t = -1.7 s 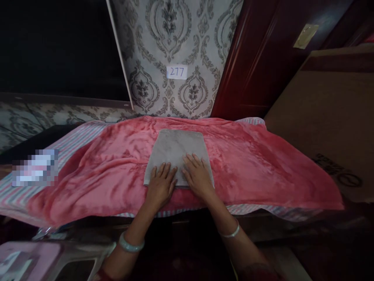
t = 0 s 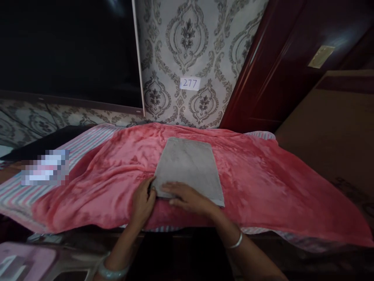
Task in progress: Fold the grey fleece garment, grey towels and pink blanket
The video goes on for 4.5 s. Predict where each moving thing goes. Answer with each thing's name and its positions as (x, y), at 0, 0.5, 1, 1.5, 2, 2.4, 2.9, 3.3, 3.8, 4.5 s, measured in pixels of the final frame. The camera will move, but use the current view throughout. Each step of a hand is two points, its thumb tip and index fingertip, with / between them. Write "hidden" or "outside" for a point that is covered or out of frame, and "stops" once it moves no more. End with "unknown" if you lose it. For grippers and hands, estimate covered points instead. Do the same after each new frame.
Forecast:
left hand: (152, 188)/(156, 178) (153, 187)/(156, 177) (153, 186)/(155, 177) (153, 186)/(155, 177) (153, 186)/(155, 176) (152, 188)/(154, 178) (147, 185)/(148, 177) (143, 187)/(144, 177) (142, 186)/(143, 176) (168, 177)/(166, 163)
right hand: (167, 201)/(159, 186) (184, 176)/(183, 164) (187, 205)/(180, 188) (200, 186)/(198, 173) (186, 184)/(182, 170) (166, 175)/(166, 162) (157, 201)/(149, 189) (158, 171)/(158, 161) (148, 209)/(143, 194) (175, 179)/(172, 165)

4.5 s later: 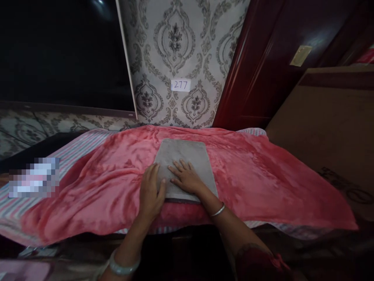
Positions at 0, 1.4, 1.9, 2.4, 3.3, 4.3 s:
left hand: (163, 179)/(161, 165) (183, 183)/(180, 171) (181, 157)/(181, 150) (185, 158)/(184, 151) (175, 163)/(172, 154) (165, 190)/(160, 177)
right hand: (170, 180)/(168, 167) (179, 166)/(179, 156) (189, 152)/(188, 147) (187, 157)/(186, 150) (198, 169)/(200, 160) (196, 191)/(193, 179)

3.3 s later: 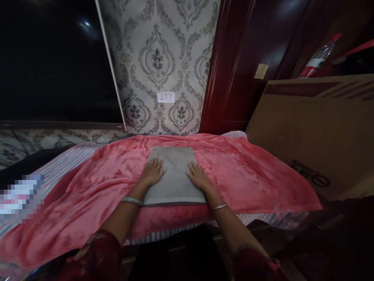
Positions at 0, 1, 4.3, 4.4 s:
folded grey towel: (172, 174) (172, 174) (169, 183) (170, 184)
left hand: (165, 169)/(162, 161) (155, 196)/(151, 184) (141, 172)/(139, 168) (143, 175)/(142, 172)
right hand: (187, 173)/(189, 164) (186, 194)/(182, 183) (200, 169)/(199, 170) (201, 174)/(199, 173)

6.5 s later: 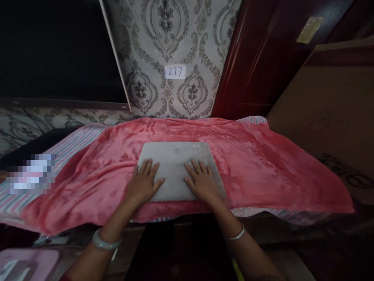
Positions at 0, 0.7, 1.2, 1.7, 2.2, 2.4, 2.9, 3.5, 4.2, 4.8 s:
folded grey towel: (176, 170) (174, 172) (175, 171) (176, 170) (182, 188) (182, 188) (182, 186) (178, 181) (179, 174) (250, 172)
left hand: (162, 178)/(158, 164) (146, 161)/(138, 152) (145, 156)/(141, 152) (147, 155)/(137, 147) (151, 191)/(144, 177) (139, 185)/(136, 177) (165, 152)/(164, 150) (178, 150)/(181, 153) (166, 152)/(173, 147) (228, 132)/(231, 134)
right hand: (185, 178)/(185, 165) (214, 160)/(214, 154) (207, 157)/(206, 152) (206, 153)/(203, 153) (207, 151)/(204, 148) (206, 153)/(204, 152) (239, 172)/(239, 165) (221, 195)/(215, 189) (208, 188)/(209, 177) outside/(357, 198)

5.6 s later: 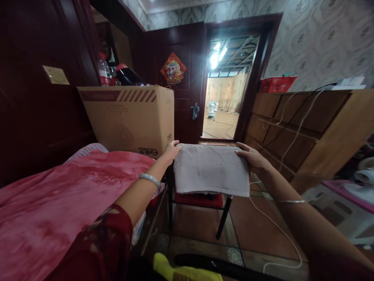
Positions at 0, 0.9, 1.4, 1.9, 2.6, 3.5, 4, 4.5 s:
folded grey towel: (211, 169) (201, 173) (201, 173) (201, 173) hidden hidden hidden hidden
pink fleece blanket: (58, 211) (58, 211) (58, 211) (58, 211) (58, 211) outside hidden outside
left hand: (183, 149)/(181, 141) (200, 170)/(196, 148) (178, 191)/(180, 167) outside unknown
right hand: (233, 152)/(232, 143) (211, 163)/(212, 146) (214, 165)/(214, 151) unknown

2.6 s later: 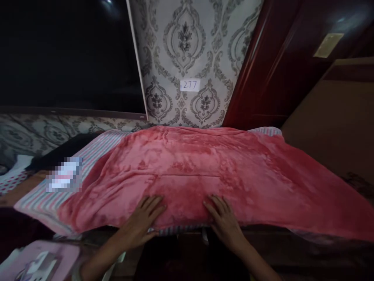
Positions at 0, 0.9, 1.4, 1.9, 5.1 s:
pink fleece blanket: (196, 178) (200, 190) (194, 183) (197, 178) (212, 154)
left hand: (156, 225)/(165, 205) (140, 238)/(154, 230) (99, 242)/(115, 234) (110, 165)/(108, 170) unknown
right hand: (214, 220)/(203, 203) (229, 242)/(211, 233) unknown

